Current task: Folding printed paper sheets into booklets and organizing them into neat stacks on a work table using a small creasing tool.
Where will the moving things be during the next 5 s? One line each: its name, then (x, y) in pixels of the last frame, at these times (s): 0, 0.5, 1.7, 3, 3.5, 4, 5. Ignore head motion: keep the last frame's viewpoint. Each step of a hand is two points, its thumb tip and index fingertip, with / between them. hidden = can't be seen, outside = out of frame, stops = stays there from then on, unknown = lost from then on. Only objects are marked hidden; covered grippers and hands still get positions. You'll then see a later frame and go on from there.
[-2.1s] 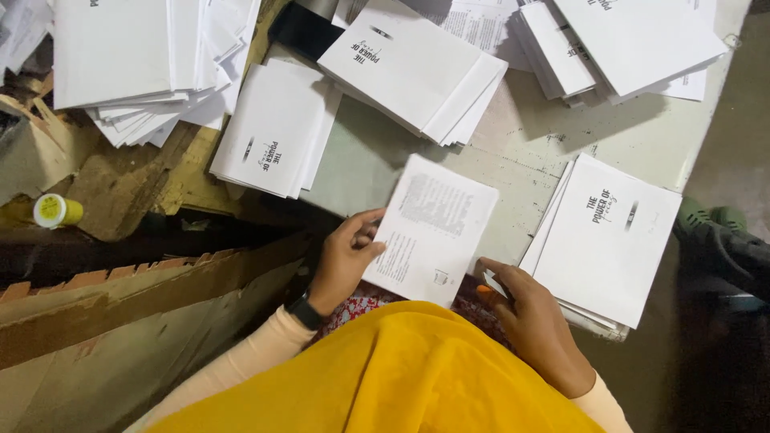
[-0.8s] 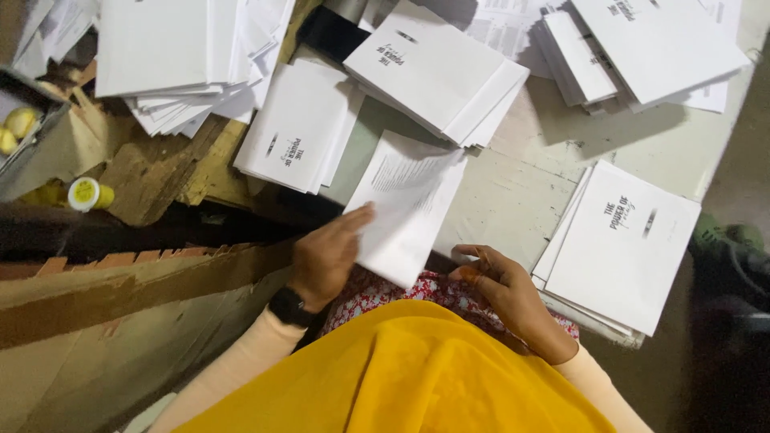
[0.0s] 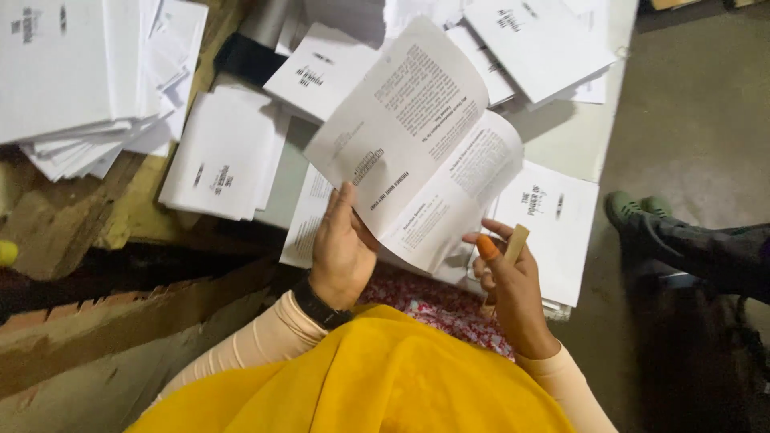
folded printed text sheet: (415, 150) (466, 190) (458, 179) (507, 204) (502, 206) (502, 204) (497, 209)
small flat creasing tool: (510, 255) (556, 224) (422, 282) (538, 207) stops
left hand: (341, 182)/(362, 167) (404, 209)/(398, 195) (421, 210)/(410, 218) (452, 264)/(481, 252) (455, 271)/(483, 256) (455, 272)/(484, 257) (463, 284)/(489, 263)
right hand: (483, 237)/(485, 226) (526, 240)/(567, 205) (432, 263)/(410, 237) (507, 240)/(540, 204) (510, 239)/(539, 207) (504, 241)/(539, 211) (503, 245)/(540, 209)

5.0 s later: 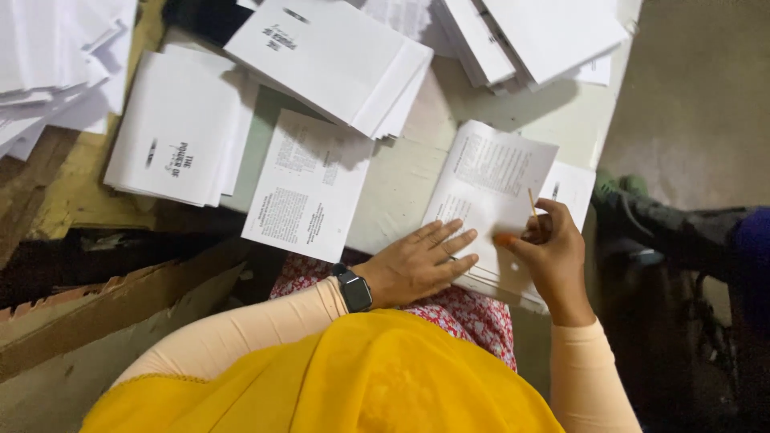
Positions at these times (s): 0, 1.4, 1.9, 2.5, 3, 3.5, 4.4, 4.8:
folded printed text sheet: (491, 202) (495, 168) (490, 177) (469, 201) (467, 201) (482, 181) (486, 169) (490, 184)
small flat creasing tool: (533, 207) (443, 172) (440, 185) (403, 257) (468, 201) (440, 199) (445, 171) (446, 214)
left hand: (451, 281)/(480, 261) (453, 274)/(465, 260) (457, 277)/(463, 273) (449, 279)/(453, 275) (453, 283)/(461, 274) (453, 273)/(453, 264) (444, 261)/(445, 249) (448, 175)/(462, 163)
right hand: (494, 241)/(535, 203) (466, 174)/(441, 147) (459, 191)/(434, 168) (412, 270)/(395, 249) (460, 214)/(469, 191) (444, 202)/(455, 200) (457, 175)/(455, 177) (453, 196)/(448, 204)

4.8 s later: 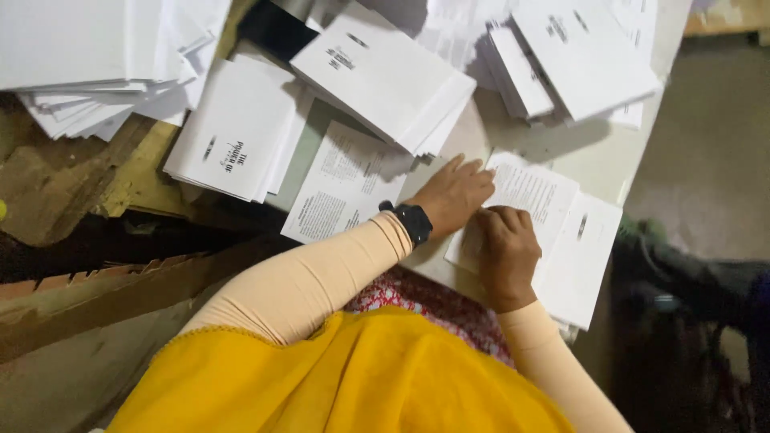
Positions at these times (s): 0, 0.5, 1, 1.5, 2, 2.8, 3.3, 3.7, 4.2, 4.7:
folded printed text sheet: (520, 210) (511, 227) (520, 216) (534, 248) (521, 237) (523, 243) (523, 246) (526, 245) (522, 248) hidden
stack of white title-page booklets: (573, 253) (573, 253) (573, 253) (582, 267) (642, 297) (620, 276) (703, 293) (743, 336) (601, 252) (534, 241)
small flat creasing tool: (476, 233) (474, 288) (490, 263) (623, 285) (708, 331) (677, 310) (638, 329) (605, 345) (634, 276) (611, 274)
left hand: (478, 198)/(492, 189) (477, 198)/(489, 189) (485, 229)/(473, 208) (510, 242)/(513, 236) (490, 237)/(494, 226) (493, 243)/(499, 228) (495, 244)/(497, 231) (503, 246)/(502, 232) (496, 231)/(498, 227) (497, 256)/(486, 246)
right hand: (484, 218)/(478, 224) (455, 289)/(451, 282) (497, 269)/(498, 267) (600, 278)/(604, 283) (664, 321)/(675, 317) (646, 302)/(648, 297) (663, 303)/(654, 293) (668, 311)/(658, 284) (612, 274)/(612, 260) (568, 262)/(577, 268)

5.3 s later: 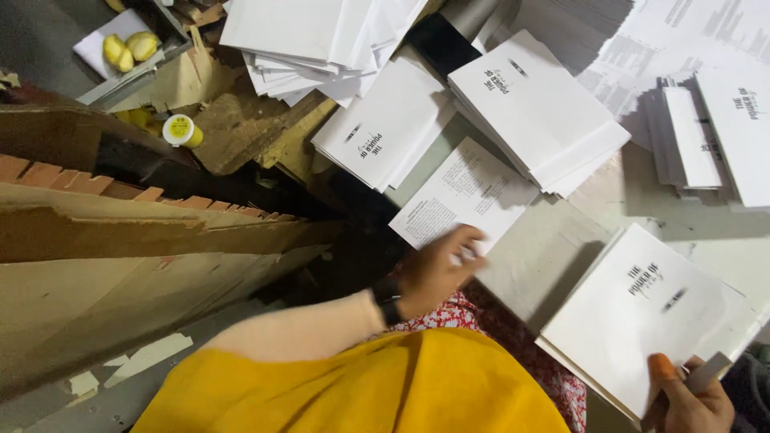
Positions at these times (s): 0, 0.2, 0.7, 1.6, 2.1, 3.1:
folded sheet with four text blocks: (463, 195) (460, 204) (471, 220) (471, 232) hidden hidden
stack of white title-page booklets: (644, 319) (641, 313) (632, 326) (623, 317) (504, 279) (629, 309)
small flat creasing tool: (706, 373) (703, 366) (696, 380) (690, 367) (564, 313) (641, 337)
left hand: (485, 264)/(486, 242) (402, 226)/(385, 212) (407, 247)/(403, 251) (422, 272)/(412, 259) (446, 269)/(455, 265) (584, 302)/(565, 279)
right hand: (658, 356)/(671, 356) (654, 353)/(664, 357) (655, 358)/(667, 366) (644, 357)/(660, 354) (532, 313)/(551, 331) (615, 315)/(623, 305)

